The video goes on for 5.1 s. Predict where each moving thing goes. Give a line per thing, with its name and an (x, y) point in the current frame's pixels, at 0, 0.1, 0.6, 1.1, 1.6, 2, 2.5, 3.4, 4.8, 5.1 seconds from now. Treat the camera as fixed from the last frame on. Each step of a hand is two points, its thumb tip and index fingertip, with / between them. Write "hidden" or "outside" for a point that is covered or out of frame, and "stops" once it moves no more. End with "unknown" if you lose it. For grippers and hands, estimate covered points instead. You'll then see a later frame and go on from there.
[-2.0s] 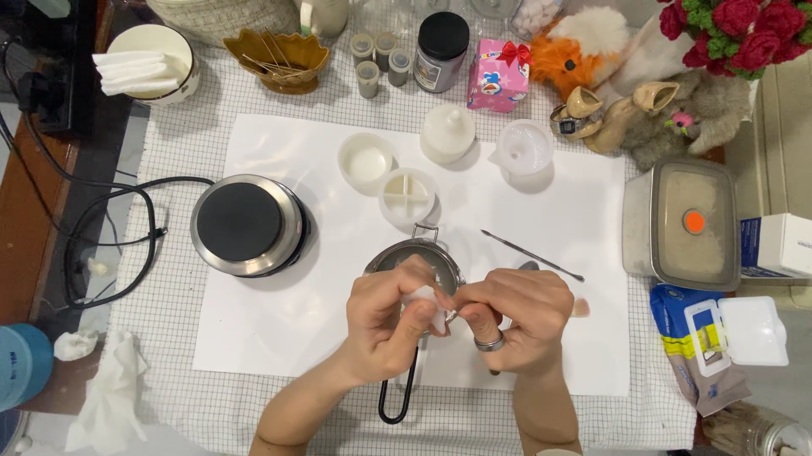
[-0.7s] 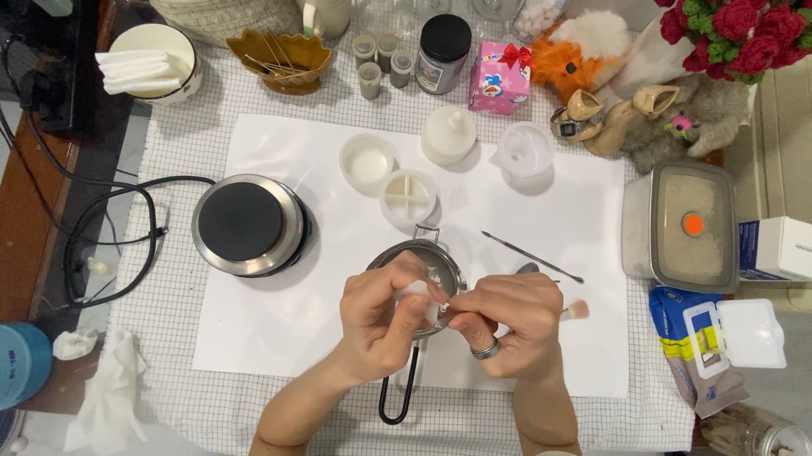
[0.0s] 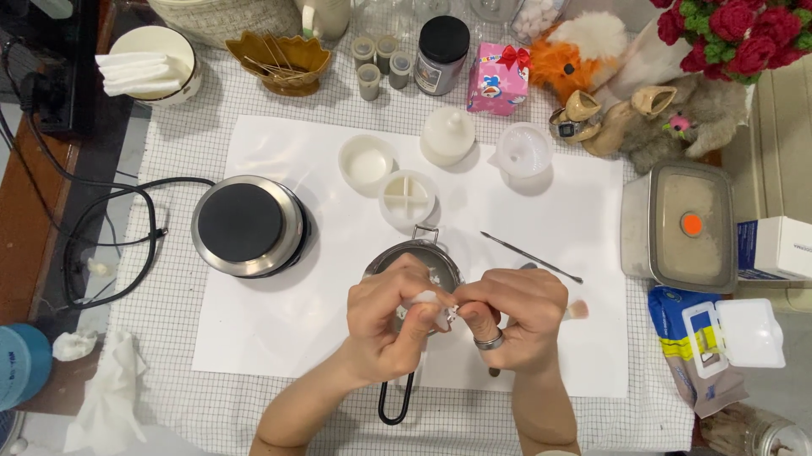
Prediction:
white wax piece: (425, 303) (424, 296) (418, 304) (424, 308) (406, 297) (412, 304) (417, 307) (414, 293) (420, 303) (422, 305)
thin metal scraper tool: (453, 315) (450, 310) (444, 317) (454, 315) (434, 315) (440, 324) (444, 324) (439, 311) (447, 318) (452, 316)
left hand: (430, 305)/(448, 307) (426, 297)/(437, 303) (418, 309)/(429, 313) (431, 313)/(450, 307) (403, 299)/(415, 307) (412, 307)/(423, 315) (418, 311)/(433, 313) (410, 292)/(425, 296) (423, 307)/(437, 312) (427, 308)/(446, 306)
right hand: (465, 308)/(453, 303) (462, 307)/(456, 307) (455, 316)/(446, 311) (465, 309)/(454, 308) (443, 323)/(441, 323) (449, 328)/(443, 319) (454, 326)/(446, 317) (447, 312)/(444, 312) (456, 315)/(441, 308) (460, 309)/(450, 308)

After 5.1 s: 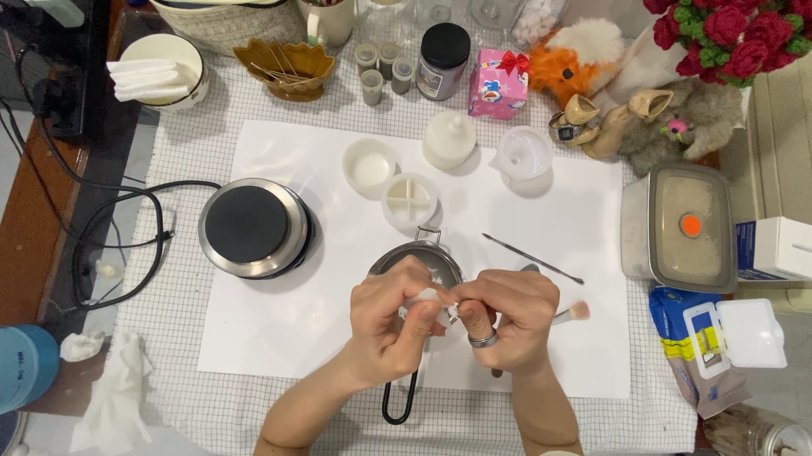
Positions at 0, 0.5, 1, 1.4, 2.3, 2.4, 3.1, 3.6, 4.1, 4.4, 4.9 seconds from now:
white wax piece: (425, 300) (412, 286) (429, 296) (429, 286) (426, 290) (428, 290) (408, 276) (428, 299) (432, 311) stops
left hand: (430, 302)/(449, 302) (408, 284)/(423, 290) (435, 297)/(445, 303) (420, 283)/(434, 297) (419, 288)/(424, 302) (421, 287)/(429, 301) (403, 273)/(406, 297) (419, 280)/(416, 314) (424, 283)/(412, 320) (430, 288)/(414, 321) (422, 290)/(416, 323)
right hand: (462, 304)/(453, 304) (447, 303)/(449, 311) (464, 300)/(455, 301) (458, 297)/(458, 306) (449, 301)/(454, 308) (451, 301)/(456, 305) (450, 299)/(451, 311) (445, 305)/(448, 311) (447, 306)/(451, 307) (460, 310)/(451, 304) (474, 300)/(448, 293)

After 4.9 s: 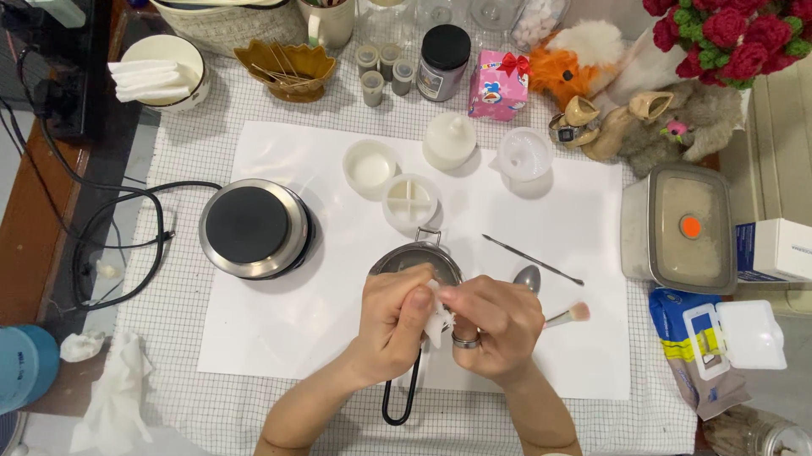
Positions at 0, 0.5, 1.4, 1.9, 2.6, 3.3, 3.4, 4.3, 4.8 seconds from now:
white wax piece: (435, 317) (440, 316) (419, 289) (405, 285) (417, 273) (428, 301) (427, 302) (424, 305) (426, 309)
thin metal scraper tool: hidden hidden hidden hidden (466, 293) (436, 321) stops
left hand: (422, 290)/(417, 324) (424, 292)/(430, 329) (407, 264)/(413, 308) (390, 261)/(407, 289) (415, 265)/(434, 274) (416, 282)/(418, 301) (416, 284)/(421, 303) (410, 290)/(416, 303) (411, 290)/(417, 306)
right hand: (474, 301)/(449, 294) (470, 300)/(445, 297) (497, 280)/(491, 247) (499, 323)/(442, 279) (478, 286)/(470, 290) (453, 319)/(444, 314) stops

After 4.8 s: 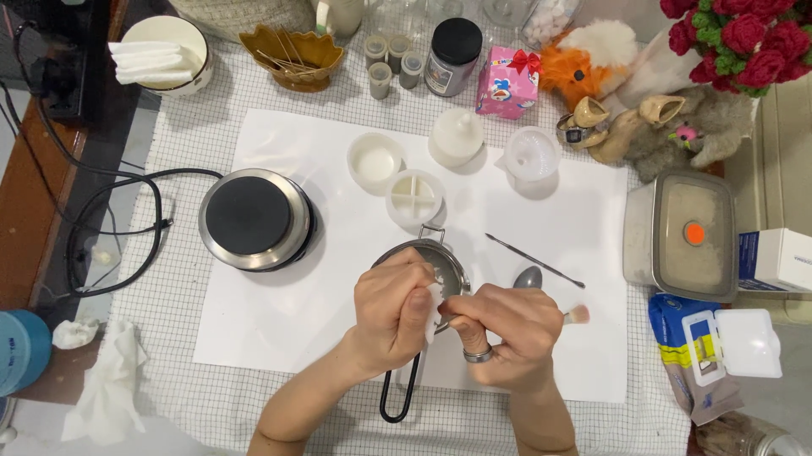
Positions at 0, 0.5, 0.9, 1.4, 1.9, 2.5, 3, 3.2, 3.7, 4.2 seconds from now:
white wax piece: (433, 312) (442, 316) (443, 316) (449, 318) (422, 306) (390, 292) (400, 273) (416, 269) (414, 294) (404, 301)
thin metal scraper tool: (443, 323) (454, 318) (454, 316) (460, 312) (471, 300) (482, 289) (482, 285) (487, 286) (428, 314) (415, 326)
left hand: (419, 293)/(422, 308) (429, 298)/(427, 316) (430, 293)/(429, 319) (435, 298)/(429, 321) (487, 342)/(483, 354) (373, 263)/(391, 295) (387, 259)/(401, 275) (410, 250)/(424, 257) (404, 255)/(415, 259) (390, 266)/(399, 271)
right hand: (462, 319)/(448, 316) (472, 307)/(457, 303) (471, 305)/(458, 296) (476, 304)/(462, 298) (494, 296)/(489, 257) (522, 322)/(470, 268) (493, 289)/(472, 273) (496, 285)/(480, 276) (443, 316)/(434, 309) (429, 322)/(420, 314)

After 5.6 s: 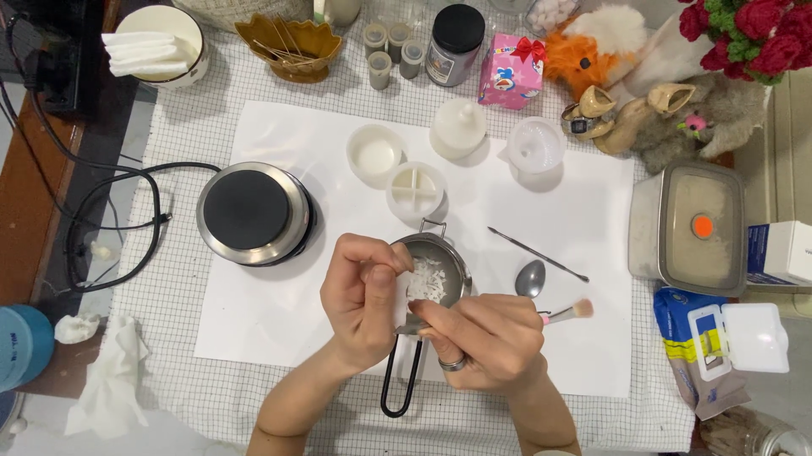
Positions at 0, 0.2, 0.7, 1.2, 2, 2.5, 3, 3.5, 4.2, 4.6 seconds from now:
white wax piece: (402, 296) (404, 298) (405, 304) (415, 310) (425, 314) (428, 316) (408, 299) (407, 311) (417, 316) (423, 319)
thin metal scraper tool: (412, 327) (413, 326) (418, 326) (429, 312) (440, 300) (448, 299) (423, 323) (422, 328) (434, 315) (449, 309)
left hand: (380, 270)/(391, 269) (383, 270)/(393, 271) (387, 268)/(398, 269) (401, 268)/(414, 273) (414, 276)/(422, 285) (421, 275)/(428, 287) (392, 262)/(401, 264) (393, 283)/(414, 289) (403, 281)/(420, 293) (414, 282)/(429, 293)
right hand: (434, 319)/(418, 308) (436, 319)/(425, 307) (439, 317)/(426, 307) (449, 310)/(439, 293) (461, 306)/(449, 287) (466, 298)/(455, 284) (438, 322)/(426, 317) (439, 325)/(425, 316) (451, 314)/(443, 300) (460, 304)/(447, 290)

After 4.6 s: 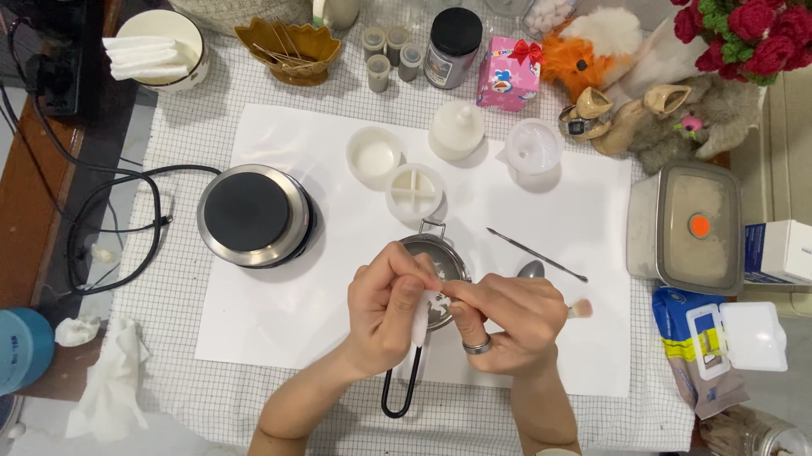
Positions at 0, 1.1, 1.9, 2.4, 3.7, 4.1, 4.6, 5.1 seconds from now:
white wax piece: (421, 315) (430, 316) (422, 316) (415, 306) (426, 319) (428, 320) (394, 295) (407, 291)
thin metal scraper tool: (447, 305) (448, 303) (441, 307) (434, 317) (445, 300) (454, 309) (466, 320) (460, 321)
left hand: (412, 278)/(427, 289) (416, 277)/(431, 288) (417, 280)/(435, 289) (402, 269)/(419, 253) (408, 274)/(435, 263) (410, 275)/(431, 259) (376, 251)/(392, 238) (398, 247)/(412, 245)
right hand: (458, 300)/(444, 287) (469, 303)/(454, 282) (454, 306)/(448, 298) (453, 310)/(444, 309) (458, 297)/(458, 269) (477, 305)/(434, 282) (489, 323)/(462, 286) (473, 323)/(449, 301)

